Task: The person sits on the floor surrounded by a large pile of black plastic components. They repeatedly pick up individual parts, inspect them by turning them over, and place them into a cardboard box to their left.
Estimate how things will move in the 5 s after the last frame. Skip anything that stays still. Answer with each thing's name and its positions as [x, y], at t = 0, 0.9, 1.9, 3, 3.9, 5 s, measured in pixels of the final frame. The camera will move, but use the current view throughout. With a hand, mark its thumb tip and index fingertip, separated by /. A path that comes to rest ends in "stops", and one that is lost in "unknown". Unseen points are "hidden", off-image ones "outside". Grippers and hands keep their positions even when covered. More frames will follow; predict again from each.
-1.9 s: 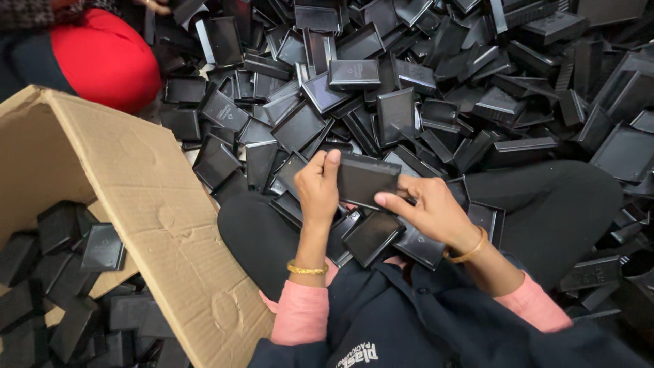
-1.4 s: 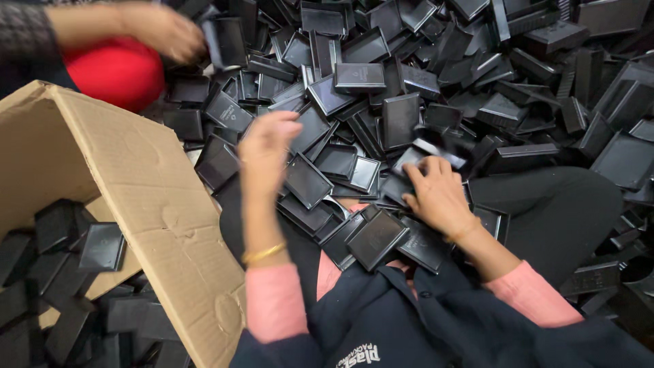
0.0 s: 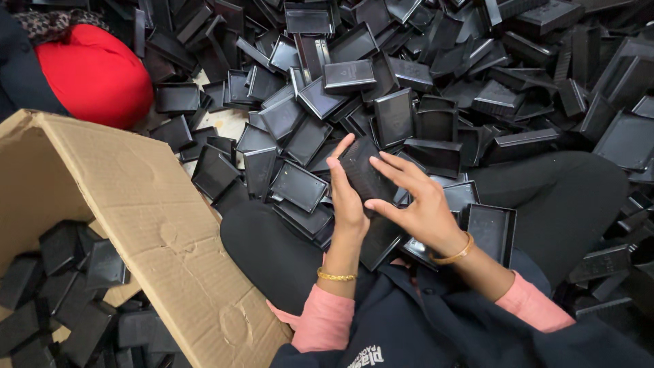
black plastic tray: hidden hidden [350, 138] [344, 178] [367, 196] hidden
ribbed black plastic cover: hidden hidden [420, 117] [419, 156] [370, 180] hidden
left hand: [326, 161]/[350, 139] [349, 172]/[336, 170] [335, 143]/[312, 114] [309, 159]/[332, 139] [348, 171]/[331, 185] [289, 172]/[280, 139]
right hand: [369, 208]/[374, 159] [388, 201]/[386, 177] [442, 125]/[443, 106] [421, 185]/[430, 138] [388, 203]/[384, 177] [434, 153]/[431, 105]

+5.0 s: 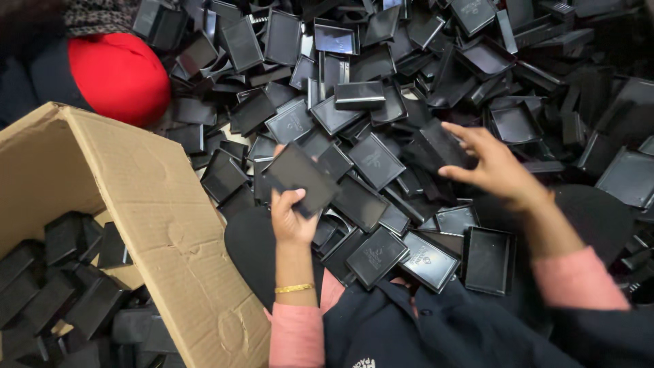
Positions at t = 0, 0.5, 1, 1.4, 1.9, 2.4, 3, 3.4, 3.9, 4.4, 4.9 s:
black plastic tray: [300, 180] [362, 185] [375, 202] [332, 191] hidden hidden hidden hidden hidden hidden hidden
ribbed black plastic cover: [441, 149] [377, 180] [379, 186] [334, 175] hidden hidden hidden hidden hidden hidden hidden
cardboard box with white label: hidden hidden hidden hidden outside outside outside outside outside [594, 51] [557, 45]
left hand: [297, 182]/[291, 149] [339, 167]/[358, 147] [362, 178]/[356, 174] [290, 167]/[292, 182] [340, 133]/[336, 95] [63, 321]/[50, 279] [339, 191]/[319, 165] [339, 194]/[321, 167] [316, 181]/[294, 158] [284, 183]/[272, 161] [258, 186]/[258, 149]
right hand: [441, 175]/[440, 127] [372, 219]/[383, 169] [406, 198]/[386, 190] [385, 200]/[377, 173] [364, 185]/[382, 147] [369, 182]/[385, 150] [575, 18]/[591, 30] [508, 72]/[502, 73] [437, 200]/[414, 168] [527, 113]/[551, 90] [408, 160]/[410, 112]

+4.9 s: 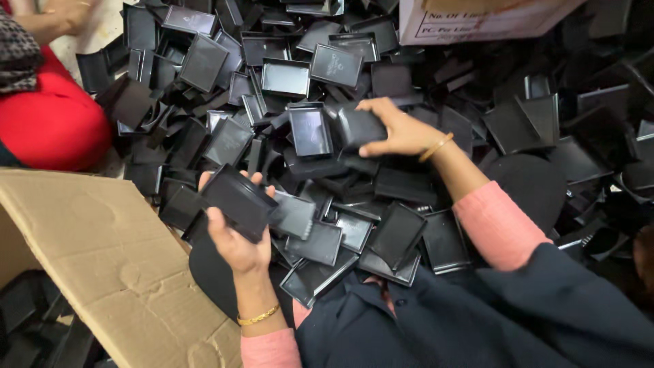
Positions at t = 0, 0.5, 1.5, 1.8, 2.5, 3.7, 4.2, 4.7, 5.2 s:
black plastic tray: [239, 202] [319, 199] [322, 226] [126, 284] hidden hidden hidden hidden hidden
ribbed black plastic cover: [360, 128] [343, 193] [321, 213] [126, 279] hidden hidden hidden hidden hidden
black plastic tray: hidden hidden hidden hidden [299, 192] [332, 212] [328, 219] hidden hidden
ribbed black plastic cover: hidden hidden hidden hidden [399, 175] [344, 206] [331, 220] hidden hidden
black plastic tray: hidden hidden hidden hidden hidden hidden [306, 200] [306, 200] [282, 213]
ribbed black plastic cover: hidden hidden hidden hidden hidden hidden hidden [358, 143] [359, 167]
left hand: [209, 211]/[207, 172] [293, 185]/[302, 161] [301, 200]/[290, 213] [123, 243]/[137, 233] [297, 200]/[261, 181] [314, 199]/[324, 169] [278, 194]/[295, 204] [306, 220]/[288, 177] [252, 198]/[274, 175]
right hand: [364, 155]/[357, 108] [346, 222]/[355, 166] [338, 240]/[338, 217] [349, 185]/[339, 153] [406, 193]/[406, 167] [353, 240]/[352, 196] [352, 240]/[361, 219] [371, 166]/[359, 140] [360, 185]/[358, 159]

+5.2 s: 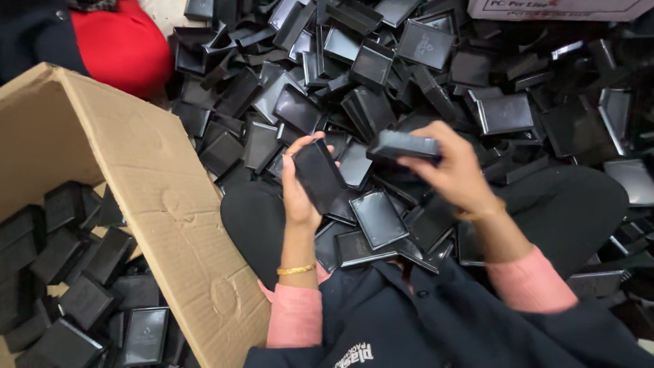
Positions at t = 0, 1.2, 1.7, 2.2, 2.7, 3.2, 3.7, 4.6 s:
black plastic tray: [319, 176] [384, 194] hidden hidden hidden hidden hidden hidden
ribbed black plastic cover: [405, 147] [388, 179] hidden hidden hidden hidden hidden hidden
black plastic tray: hidden hidden hidden [367, 168] [324, 178] [368, 178] [382, 176] [176, 215]
ribbed black plastic cover: hidden hidden hidden hidden [390, 151] [391, 174] [392, 172] [177, 209]
left hand: [292, 156]/[316, 139] [362, 162]/[346, 174] [74, 235]/[126, 233] [374, 179]/[366, 166] [290, 157]/[320, 139] [343, 155]/[361, 131] [354, 156]/[372, 129] [204, 166]/[213, 162]
right hand: [400, 166]/[405, 139] [397, 208]/[393, 184] [445, 138]/[447, 112] [473, 144]/[480, 109] [399, 167]/[402, 144] [386, 205]/[402, 158] [381, 208]/[403, 163] [477, 176]/[474, 135]

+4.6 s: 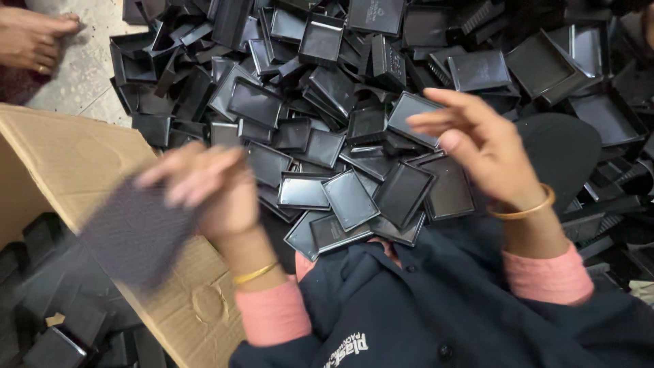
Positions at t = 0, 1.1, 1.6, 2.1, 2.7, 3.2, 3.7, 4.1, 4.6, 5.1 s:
black plastic tray: hidden [334, 164] [380, 172] [370, 164] [369, 160] [378, 168] hidden hidden hidden hidden
ribbed black plastic cover: hidden [364, 115] [400, 152] [401, 159] [382, 154] [381, 155] hidden hidden hidden hidden
black plastic tray: hidden hidden hidden hidden hidden hidden hidden [335, 88] [356, 160] [357, 157]
ribbed black plastic cover: [387, 61] [387, 61] [387, 61] [387, 61] [387, 61] [387, 61] [384, 52] [435, 59] [386, 124] [373, 148]
left hand: [159, 178]/[166, 173] [292, 139]/[322, 126] [360, 132]/[385, 116] [345, 129]/[379, 111] [341, 134]/[358, 110] [365, 128]/[347, 146] [260, 114]/[280, 103] [328, 92]/[325, 78] [331, 125]/[355, 102] [330, 121]/[349, 91]
right hand: [438, 143]/[431, 101] [386, 127]/[370, 107] [407, 120]/[409, 110] [428, 137]/[426, 129] [386, 191]/[389, 142] [384, 185]/[392, 166] [395, 82]/[388, 24] [421, 99]/[451, 35] [377, 163]/[395, 106] [378, 183]/[384, 128]

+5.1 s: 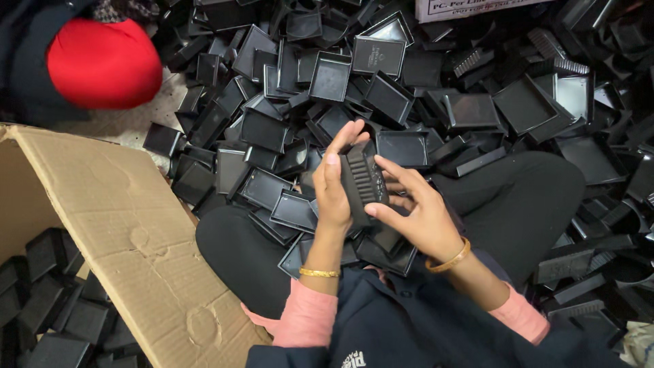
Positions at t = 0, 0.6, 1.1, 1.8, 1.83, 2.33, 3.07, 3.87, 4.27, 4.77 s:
black plastic tray: [353, 186] [362, 190] [57, 323] hidden hidden hidden hidden hidden hidden hidden
ribbed black plastic cover: [368, 179] [367, 177] [57, 318] hidden hidden hidden hidden hidden hidden hidden
black plastic tray: hidden hidden hidden [333, 130] [336, 137] [318, 177] [321, 185] [290, 190] [333, 130] [355, 115]
black plastic tray with logo: hidden hidden hidden [422, 110] [429, 108] [379, 209] [375, 205] stops
cardboard box with white label: [480, 9] [480, 9] [480, 9] [480, 9] [480, 9] [480, 9] [480, 9] [585, 6] outside outside
left hand: [328, 152]/[347, 125] [327, 145]/[326, 165] [71, 273]/[74, 263] [335, 153]/[318, 128] [337, 160]/[320, 131] [282, 156]/[309, 139] [301, 160]/[318, 149] [255, 163]/[274, 143] [304, 99]/[331, 78] [332, 74]/[362, 58]
right hand: [372, 212]/[379, 160] [390, 195]/[374, 188] [387, 136]/[381, 114] [420, 114]/[445, 87] [424, 114]/[447, 91] [395, 204]/[394, 185] [508, 94]/[523, 50] [586, 1]/outside [518, 150]/[533, 134] [589, 253]/[606, 247]

